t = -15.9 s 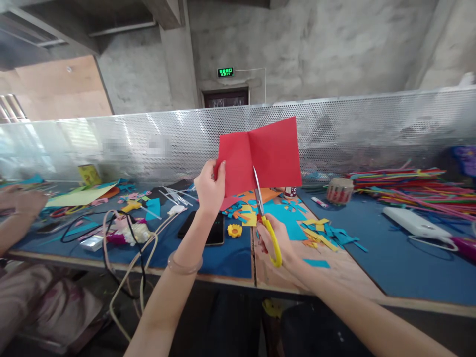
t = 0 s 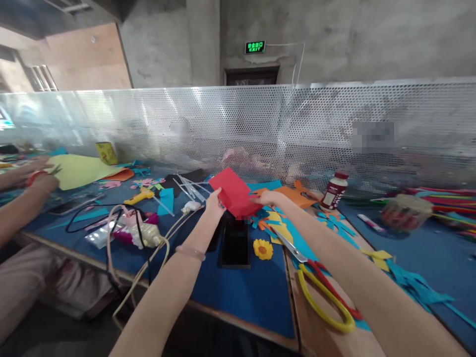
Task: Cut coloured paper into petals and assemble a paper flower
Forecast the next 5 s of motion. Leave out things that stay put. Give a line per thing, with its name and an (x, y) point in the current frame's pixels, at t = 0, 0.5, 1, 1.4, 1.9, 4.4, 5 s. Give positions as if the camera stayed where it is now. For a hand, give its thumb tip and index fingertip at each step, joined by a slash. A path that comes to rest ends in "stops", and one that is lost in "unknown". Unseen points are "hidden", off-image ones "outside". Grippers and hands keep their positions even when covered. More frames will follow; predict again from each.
red paper being cut and folded: (229, 188) (237, 188) (246, 189) (276, 201) (293, 199) (312, 234) (290, 216)
scissors with yellow and red handles: (310, 272) (310, 272) (310, 272) (310, 272) (310, 272) (297, 189) (264, 192)
spare red paper sheet: (248, 207) (255, 203) (274, 191) stops
left hand: (223, 188)/(222, 190) (228, 186)/(228, 188) (240, 188)/(239, 185) (268, 199)/(267, 194) (269, 192)/(273, 197) (296, 224)/(298, 216) (288, 210)/(286, 202)
right hand: (250, 202)/(256, 201) (254, 193)/(257, 194) (288, 184)/(291, 182) (293, 201)/(284, 203) (311, 209)/(304, 205) (330, 216)/(325, 213) (282, 228)/(319, 200)

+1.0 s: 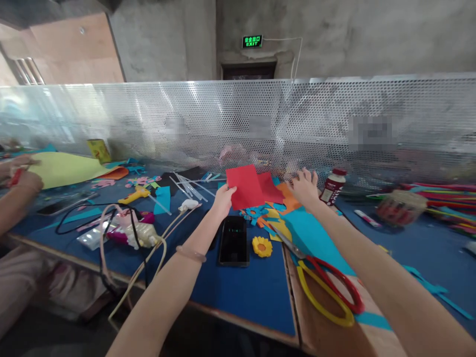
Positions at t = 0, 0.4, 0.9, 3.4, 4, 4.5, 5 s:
red paper being cut and folded: (244, 187) (274, 200) (292, 197) (312, 232) (289, 215) (303, 216) (303, 227)
scissors with yellow and red handles: (309, 268) (309, 268) (309, 268) (296, 187) (263, 191) (267, 201) (265, 196)
left hand: (238, 187)/(237, 184) (267, 197)/(265, 192) (267, 191)/(272, 195) (296, 222)/(297, 215) (288, 208)/(286, 200) (298, 221)/(292, 204) (295, 220)/(286, 222)
right hand: (286, 183)/(289, 181) (292, 199)/(283, 202) (310, 208)/(303, 204) (330, 215)/(324, 211) (282, 227)/(318, 198) (299, 223)/(299, 212) (298, 227)/(294, 212)

